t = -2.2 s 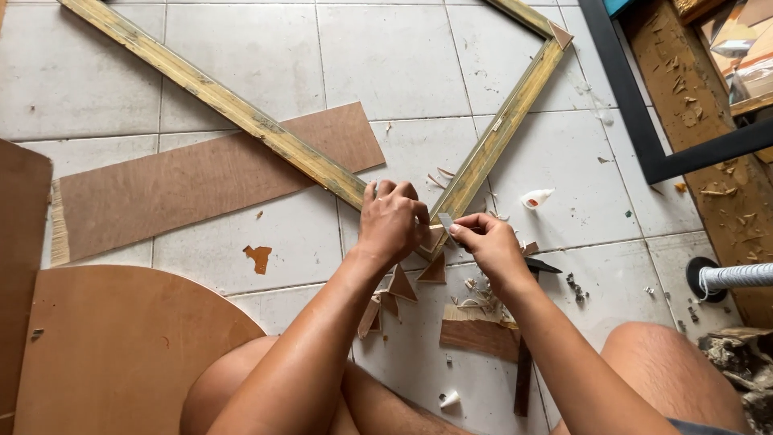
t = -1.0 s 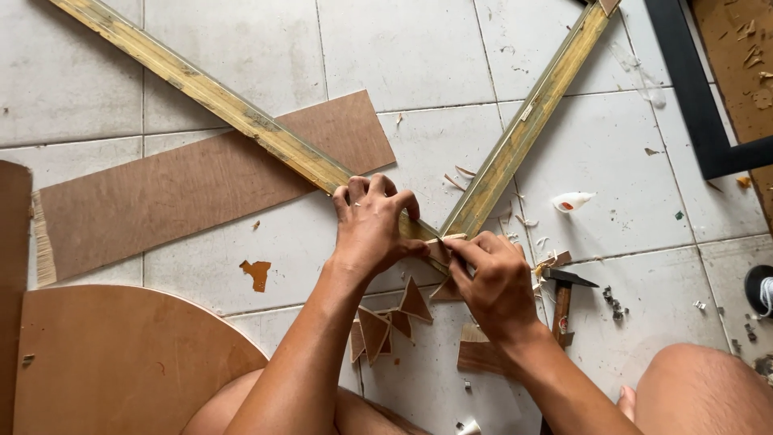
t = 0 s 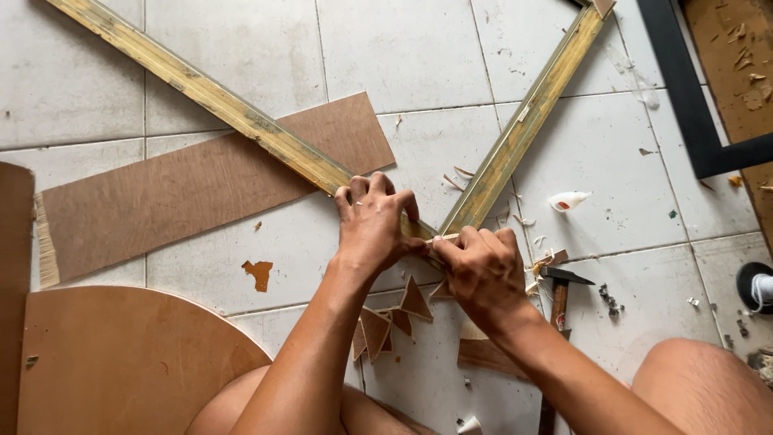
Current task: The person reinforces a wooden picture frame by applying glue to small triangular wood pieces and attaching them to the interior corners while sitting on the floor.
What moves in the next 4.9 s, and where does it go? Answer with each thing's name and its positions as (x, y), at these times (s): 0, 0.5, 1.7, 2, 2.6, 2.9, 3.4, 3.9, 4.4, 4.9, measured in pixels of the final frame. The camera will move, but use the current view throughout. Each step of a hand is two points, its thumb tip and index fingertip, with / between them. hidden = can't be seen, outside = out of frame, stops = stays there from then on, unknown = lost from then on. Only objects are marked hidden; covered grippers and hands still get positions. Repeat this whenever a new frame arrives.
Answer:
yellowish wooden picture frame: (280, 141) (278, 140) (176, 74) (177, 32) outside hidden hidden hidden hidden (263, 141)
flat metal cutter blade: (458, 234) (473, 223) hidden hidden hidden hidden hidden hidden hidden (518, 293)
left hand: (424, 245)/(409, 220) (430, 250)/(437, 233) (321, 146)/(286, 136) (296, 128)/(274, 134) (247, 55)/(283, 45) unknown
right hand: (440, 241)/(440, 250) (482, 239)/(481, 219) (357, 203)/(349, 160) (346, 163)/(368, 137) outside outside outside unknown

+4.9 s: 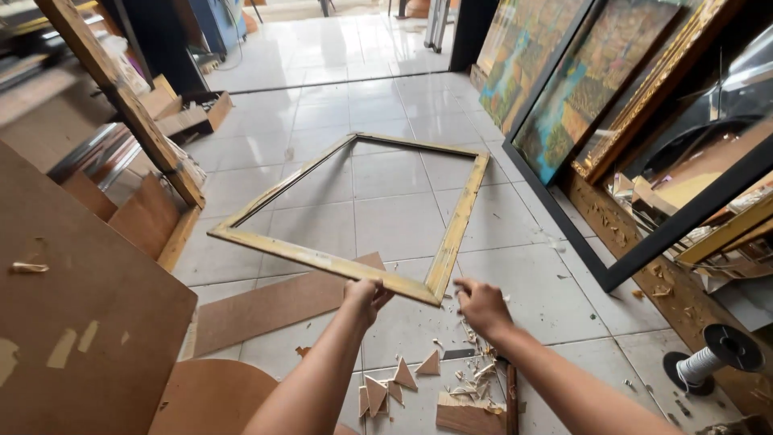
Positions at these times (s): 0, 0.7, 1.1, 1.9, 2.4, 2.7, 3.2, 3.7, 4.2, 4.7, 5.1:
yellowish wooden picture frame: (326, 262) (325, 287) stops
small white glue bottle: (497, 295) (497, 295) (497, 295) (497, 295) (497, 295) (497, 295) (499, 298) (462, 327) stops
small triangular plywood piece: (430, 365) (427, 356) (441, 325) (448, 329) (440, 339) stops
left hand: (376, 282)/(360, 284) (365, 321)/(360, 316) (419, 316)/(416, 310) (432, 321)/(432, 312) (429, 320)/(436, 313) (431, 318)/(437, 314) (433, 323)/(439, 316) stops
right hand: (460, 293)/(452, 283) (434, 354)/(430, 346) (441, 321)/(439, 326) (444, 323)/(449, 324) (438, 331)/(444, 329) (452, 321)/(453, 329) (486, 293)/(488, 295) (451, 328)/(457, 330) stops

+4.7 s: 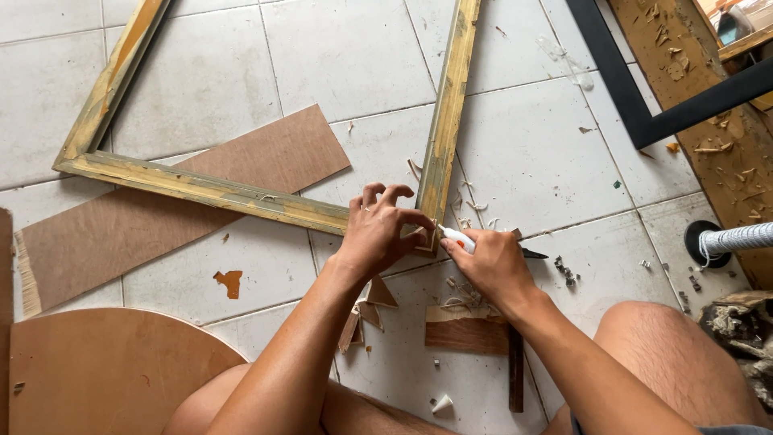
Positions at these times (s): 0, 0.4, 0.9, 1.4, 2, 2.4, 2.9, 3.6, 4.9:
small white glue bottle: (457, 238) (454, 238) (442, 263) (435, 259) (474, 236) (477, 210) (469, 217) (436, 213) (435, 206)
left hand: (422, 240)/(427, 231) (422, 240)/(426, 232) (413, 240)/(429, 231) (411, 240)/(427, 230) (414, 239)/(427, 235) (421, 236)/(427, 236) (414, 233)/(424, 231) (483, 307)/(451, 249) (466, 293)/(441, 247)
right hand: (447, 240)/(456, 245) (446, 242)/(456, 246) (429, 264)/(441, 278) (426, 262)/(434, 270) (457, 235)/(463, 249) (467, 214)/(472, 203) (462, 225)/(468, 207) (439, 217)/(433, 209) (452, 192)/(439, 196)

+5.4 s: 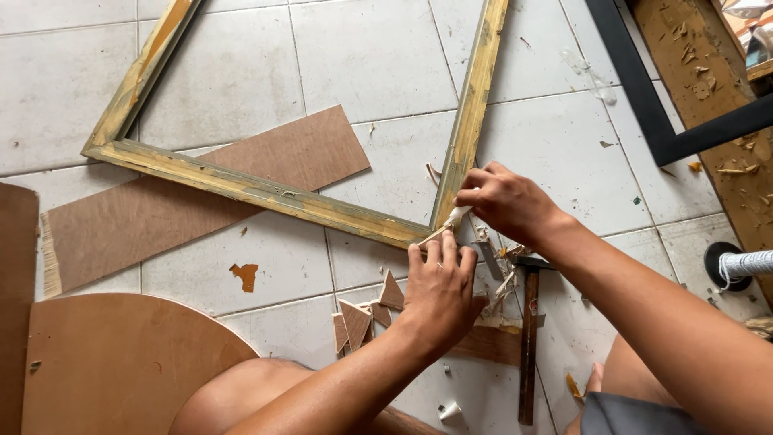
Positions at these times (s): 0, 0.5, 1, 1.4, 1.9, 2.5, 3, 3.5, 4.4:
yellowish wooden picture frame: (256, 192) (256, 192) (254, 189) (255, 173) (247, 165) (388, 199) (439, 122) (484, 117) (507, 117)
small white glue bottle: (459, 213) (534, 196) stops
small triangular plywood piece: (440, 236) (445, 238) (440, 239) (463, 225) (477, 213) (544, 160) (554, 28) (568, 4) (569, 12)
left hand: (482, 300)/(461, 254) (439, 239)/(441, 226) (423, 256)/(413, 220) (448, 241)/(432, 203) (372, 191)/(332, 172) (402, 166)/(371, 172) (417, 168)/(385, 172) (410, 210)/(382, 209) (406, 221)/(408, 211)
right hand: (476, 198)/(460, 203) (526, 201)/(541, 190) (479, 221)/(491, 221) (490, 197)/(465, 219) (472, 205)/(466, 226) (440, 186)/(427, 212) (453, 125)/(454, 140) (458, 144)/(483, 144) (413, 291)/(425, 278)

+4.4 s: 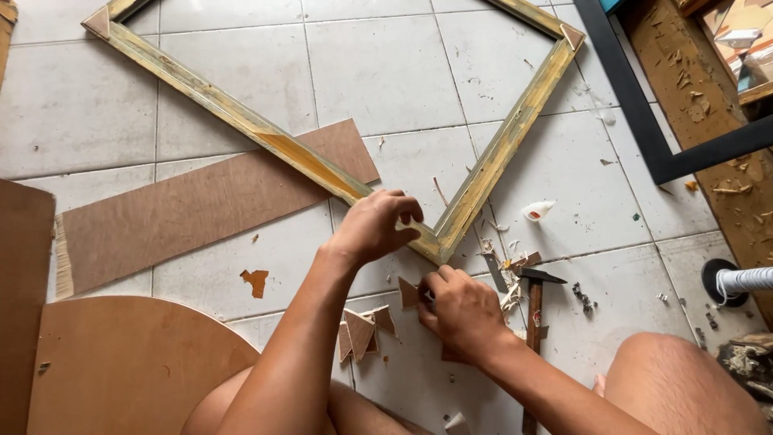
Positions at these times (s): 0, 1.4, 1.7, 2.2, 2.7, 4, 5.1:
small white glue bottle: (536, 210) (536, 210) (536, 210) (539, 213) (479, 254) (472, 262) (450, 272)
small triangular plywood piece: (409, 292) (452, 243) (453, 243) (448, 247) stops
left hand: (416, 234)/(418, 224) (430, 247)/(434, 241) (430, 247)/(434, 242) (434, 252)/(445, 242) (441, 256)/(444, 246) (438, 254)/(445, 246) (432, 245)/(446, 244)
right hand: (421, 303)/(432, 290) (460, 239)/(451, 230) (473, 231)/(472, 221) (522, 206)/(523, 203) (465, 263)/(469, 256) (464, 265)/(472, 270) (442, 274)/(450, 285)

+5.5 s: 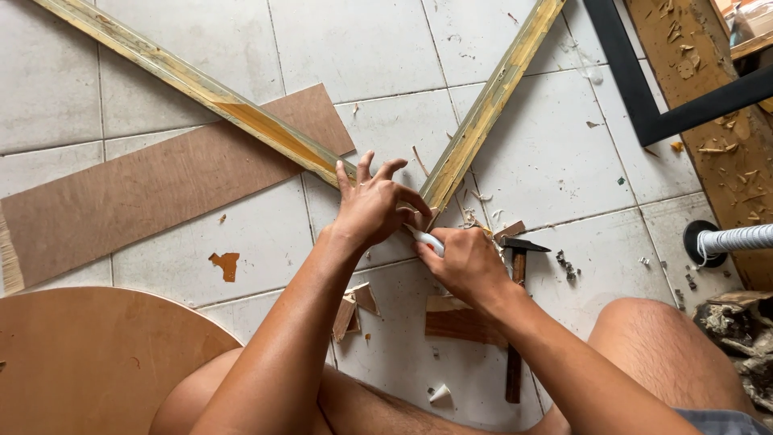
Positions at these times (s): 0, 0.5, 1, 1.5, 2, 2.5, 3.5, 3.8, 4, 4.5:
small white glue bottle: (429, 242) (438, 248) (476, 201) (460, 200) (446, 194) (432, 200) (446, 199) (466, 188) (514, 171) (531, 174)
left hand: (411, 216)/(425, 215) (410, 218)/(427, 216) (425, 231)/(428, 221) (467, 279)/(434, 224) (459, 288)/(439, 225) (454, 291)/(439, 232) (452, 285)/(434, 237) (448, 271)/(434, 231) (418, 232)/(419, 196) (394, 228)/(397, 191)
right hand: (422, 246)/(429, 255) (429, 249)/(438, 263) (466, 205)/(460, 205) (453, 206)/(463, 186) (447, 198)/(439, 185) (441, 201)/(432, 193) (455, 199)/(448, 193) (463, 191)/(458, 182) (507, 181)/(514, 164) (553, 187)/(574, 175)

